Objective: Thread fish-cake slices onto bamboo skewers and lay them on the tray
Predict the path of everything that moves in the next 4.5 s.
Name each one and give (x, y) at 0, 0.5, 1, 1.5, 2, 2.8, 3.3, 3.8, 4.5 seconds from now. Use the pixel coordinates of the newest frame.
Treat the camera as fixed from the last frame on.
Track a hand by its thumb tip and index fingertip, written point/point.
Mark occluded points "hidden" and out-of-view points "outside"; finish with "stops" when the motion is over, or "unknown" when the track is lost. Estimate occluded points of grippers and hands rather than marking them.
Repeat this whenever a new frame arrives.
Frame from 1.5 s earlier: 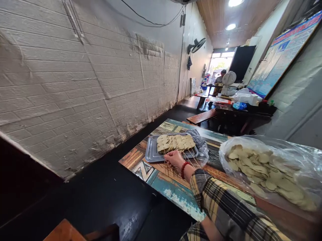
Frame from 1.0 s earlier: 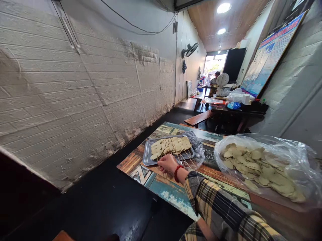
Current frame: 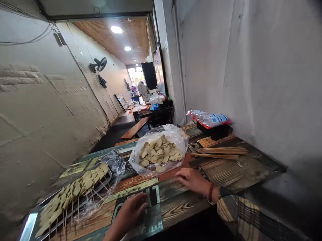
bamboo skewer: hidden hidden (204, 152) (180, 161) (179, 169) (178, 170) (206, 158) (177, 146) hidden
left hand: (148, 202)/(150, 198) (181, 166)/(180, 168) (177, 165)/(176, 166) (169, 164)/(170, 168) (172, 170)/(174, 173) (162, 168)/(163, 174) (146, 166)/(148, 173) (156, 166)/(158, 173) (152, 166)/(149, 163)
right hand: (178, 177)/(175, 178) (205, 149)/(203, 150) (204, 154)/(202, 153) (192, 164)/(191, 162) (186, 171)/(185, 168) (187, 170)/(191, 171) (207, 161)/(208, 159) (176, 152)/(171, 152) (187, 146)/(184, 143)

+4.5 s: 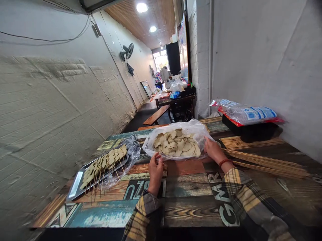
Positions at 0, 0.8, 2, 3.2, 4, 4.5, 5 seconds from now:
bamboo skewer: hidden hidden (195, 140) (188, 157) (187, 164) stops
fish-cake slice: hidden hidden (189, 147) (174, 148) (174, 151) stops
left hand: (162, 158)/(160, 153) (187, 161)/(188, 164) (190, 152)/(192, 153) (176, 151)/(176, 150) (175, 152)/(175, 149) stops
right hand: (204, 143)/(201, 138) (203, 146)/(199, 148) (191, 150)/(192, 150) (188, 161)/(183, 156) (186, 166)/(180, 163) (184, 166)/(179, 161) unknown

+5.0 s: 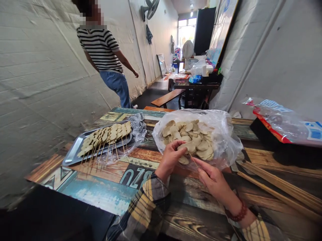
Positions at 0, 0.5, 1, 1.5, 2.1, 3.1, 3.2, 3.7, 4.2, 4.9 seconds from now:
bamboo skewer: (198, 166) (199, 165) (199, 165) (198, 164) (199, 164) (198, 165) (198, 165) (199, 165) (205, 155) (204, 156)
fish-cake slice: (187, 147) (190, 149) (189, 150) (191, 151) (194, 152) (194, 153) (194, 153) (196, 155) (200, 147) (199, 147)
left hand: (189, 149)/(187, 145) (191, 151)/(189, 147) (190, 149)/(188, 148) (190, 150)/(189, 151) (191, 150)/(191, 151) (193, 152)/(190, 156) (194, 153)/(190, 157) (196, 154)/(193, 158) (178, 145)/(180, 146) (182, 141)/(186, 140)

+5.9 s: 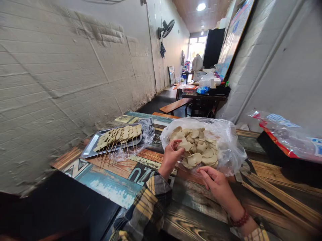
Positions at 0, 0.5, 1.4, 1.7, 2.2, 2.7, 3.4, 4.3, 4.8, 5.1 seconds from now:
fish-cake slice: (185, 146) (185, 145) (187, 147) (189, 149) stops
left hand: (186, 149)/(182, 142) (186, 150)/(183, 140) (186, 152)/(184, 138) (189, 154)/(186, 139) (190, 152)/(187, 141) (189, 151)/(186, 142) (189, 152)/(188, 145) (188, 150)/(185, 144) (190, 152)/(187, 146) (190, 150)/(188, 149)

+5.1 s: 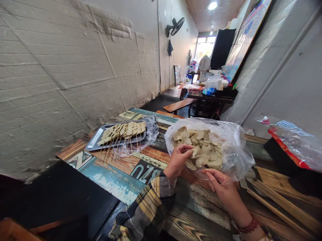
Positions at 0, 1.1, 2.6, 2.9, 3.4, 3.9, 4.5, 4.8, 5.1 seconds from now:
bamboo skewer: (204, 169) (205, 169) (203, 170) (205, 170) (203, 170) (208, 171) (216, 163) (223, 160) (224, 159)
fish-cake slice: (202, 161) (202, 160) (200, 163) (202, 165) (199, 162) (205, 166) (213, 160) (221, 156) (222, 156)
fish-cake slice: (195, 152) (195, 152) (197, 154) (200, 156) (196, 153) (202, 158) (212, 151) (220, 148) (221, 148)
left hand: (195, 151)/(193, 150) (195, 150)/(194, 151) (199, 154)/(196, 158) (202, 157)/(199, 161) (198, 153)/(195, 157) (205, 158)/(201, 161) (189, 150)/(190, 151) (196, 150)/(197, 151) (203, 150)/(201, 149)
right hand: (206, 173)/(201, 173) (207, 171)/(202, 174) (204, 171)/(200, 176) (205, 169)/(203, 177) (205, 171)/(202, 178) (207, 169)/(206, 178) (221, 163)/(218, 169) (226, 162)/(221, 166) (228, 160)/(222, 165)

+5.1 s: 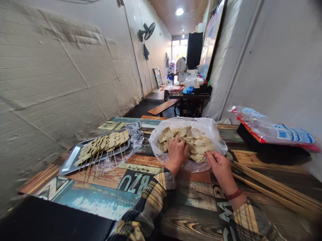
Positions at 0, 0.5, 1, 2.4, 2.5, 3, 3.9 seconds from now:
bamboo skewer: (204, 152) (205, 152) (190, 165) (186, 167) (186, 167) (186, 165) (187, 168)
fish-cake slice: (203, 149) (204, 149) (189, 162) (186, 167) stops
fish-cake slice: (201, 142) (202, 141) (185, 154) (182, 160) stops
fish-cake slice: (180, 139) (191, 141) (173, 146) (169, 145) (170, 145) (174, 147) (173, 149)
left hand: (187, 148)/(185, 147) (190, 143)/(188, 144) (174, 148)/(174, 144) (170, 146)/(170, 145) (170, 146)/(170, 145) (173, 148)/(173, 148) (171, 147)/(171, 149)
right hand: (207, 152)/(204, 158) (208, 152)/(204, 157) (194, 165)/(195, 173) (189, 171)/(191, 179) stops

